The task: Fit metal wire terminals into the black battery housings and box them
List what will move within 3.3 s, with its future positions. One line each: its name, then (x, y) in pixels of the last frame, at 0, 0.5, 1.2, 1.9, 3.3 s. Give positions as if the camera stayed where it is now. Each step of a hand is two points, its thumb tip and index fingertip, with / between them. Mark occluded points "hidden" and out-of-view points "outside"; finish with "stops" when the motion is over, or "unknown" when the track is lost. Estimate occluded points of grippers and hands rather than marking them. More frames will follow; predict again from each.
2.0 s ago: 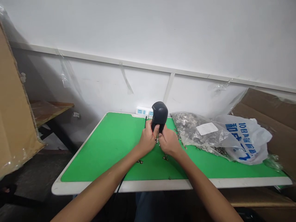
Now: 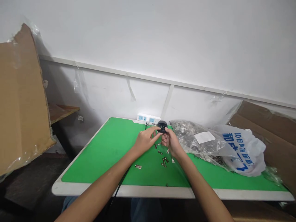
black battery housing: (162, 127) (158, 131) (166, 140) (165, 141) (164, 133)
left hand: (160, 133)/(160, 129) (154, 133)/(157, 126) (159, 140)/(165, 134) (163, 146)/(165, 135) (164, 139)/(161, 131)
right hand: (164, 127)/(164, 136) (162, 129)/(163, 138) (173, 125)/(162, 131) (168, 130)/(162, 134) (173, 127)/(166, 130)

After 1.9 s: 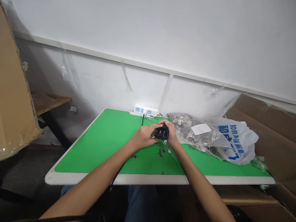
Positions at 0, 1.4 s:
black battery housing: (161, 133) (161, 124)
left hand: (159, 137)/(162, 127) (161, 130)/(158, 122)
right hand: (165, 121)/(158, 126) (170, 119)/(162, 122)

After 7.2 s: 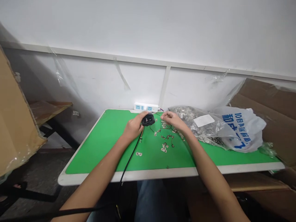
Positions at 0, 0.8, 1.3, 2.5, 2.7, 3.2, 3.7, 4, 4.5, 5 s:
black battery housing: (148, 120) (148, 122) (145, 119) (151, 112) (149, 112) (146, 110) (151, 108) (150, 108) (152, 108) (151, 111)
left hand: (142, 123)/(148, 113) (142, 123)/(148, 115) (141, 121)/(148, 113) (148, 119)/(151, 123) (150, 120)/(152, 122) (150, 117)/(150, 116) (154, 121)/(155, 116) (154, 122)/(154, 117) (155, 124)/(154, 118) (155, 126)/(154, 118)
right hand: (160, 118)/(161, 120) (154, 133)/(155, 134) (152, 125)/(153, 123) (151, 123)/(152, 123) (152, 122)/(154, 122) (154, 118)/(153, 117) (151, 119)/(157, 120) (153, 118)/(159, 118) (152, 119)/(158, 118) (153, 119)/(153, 120)

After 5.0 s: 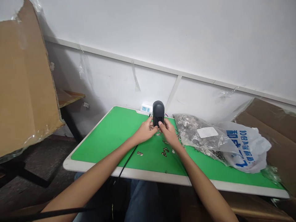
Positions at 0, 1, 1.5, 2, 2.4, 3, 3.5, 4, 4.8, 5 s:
black battery housing: (158, 113) (159, 114) (157, 114) (157, 114) (156, 115) (155, 118) (144, 113) (145, 115) stops
left hand: (160, 128)/(159, 121) (158, 130)/(158, 125) (156, 130)/(156, 123) (157, 130)/(156, 125) (158, 129)/(156, 124) (156, 118)/(152, 120) (145, 108)/(147, 113) (142, 108)/(152, 115) stops
right hand: (159, 122)/(158, 123) (159, 123)/(158, 125) (159, 124)/(155, 125) (158, 125)/(155, 127) (158, 124)/(155, 127) (155, 126)/(157, 131) (169, 127)/(166, 127) (168, 130)/(168, 130) (163, 125)/(164, 127) (155, 128)/(156, 127)

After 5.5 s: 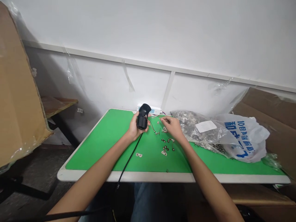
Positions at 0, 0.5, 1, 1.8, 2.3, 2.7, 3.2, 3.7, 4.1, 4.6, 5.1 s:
black battery housing: (143, 117) (143, 116) (132, 112) (133, 113) (133, 114) (132, 114) (136, 115) (136, 115) (140, 110) (149, 121) (151, 123)
thin short wire lead: hidden hidden hidden hidden (175, 162) (172, 165) (172, 166) (173, 165) (160, 114) (156, 121) (154, 123)
left hand: (139, 111)/(151, 116) (138, 110)/(150, 115) (126, 108)/(138, 110) (128, 109)/(138, 112) (128, 111)/(138, 113) (128, 111)/(137, 113) (132, 109)/(142, 113) (133, 109)/(143, 114) (137, 105)/(147, 110) (147, 114)/(156, 120) (150, 116)/(155, 125)
right hand: (161, 120)/(160, 123) (159, 130)/(160, 133) (168, 122)/(166, 122) (176, 168)/(171, 152) (179, 181)/(174, 172) (177, 181)/(175, 179) (177, 185)/(170, 178) (181, 175)/(176, 172) (163, 116)/(159, 118) (156, 122)/(155, 121) (156, 125)/(153, 124)

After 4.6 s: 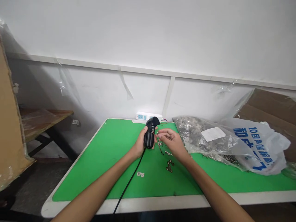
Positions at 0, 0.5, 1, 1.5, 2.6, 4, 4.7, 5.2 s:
black battery housing: (150, 132) (153, 134) (154, 136) (159, 135) (157, 140) (155, 139) (155, 141) (157, 139)
left hand: (147, 124)/(158, 129) (151, 128)/(158, 136) (157, 131)/(159, 132) (156, 133)/(157, 123) (163, 150)/(156, 138) (161, 147)/(159, 133) (161, 148)/(157, 135) (164, 148)/(158, 133)
right hand: (158, 134)/(157, 132) (158, 137)/(155, 136) (159, 138)/(155, 139) (161, 133)/(160, 134) (159, 139)/(160, 137) (157, 138)/(159, 140) (156, 139)/(158, 142) (158, 138)/(158, 140)

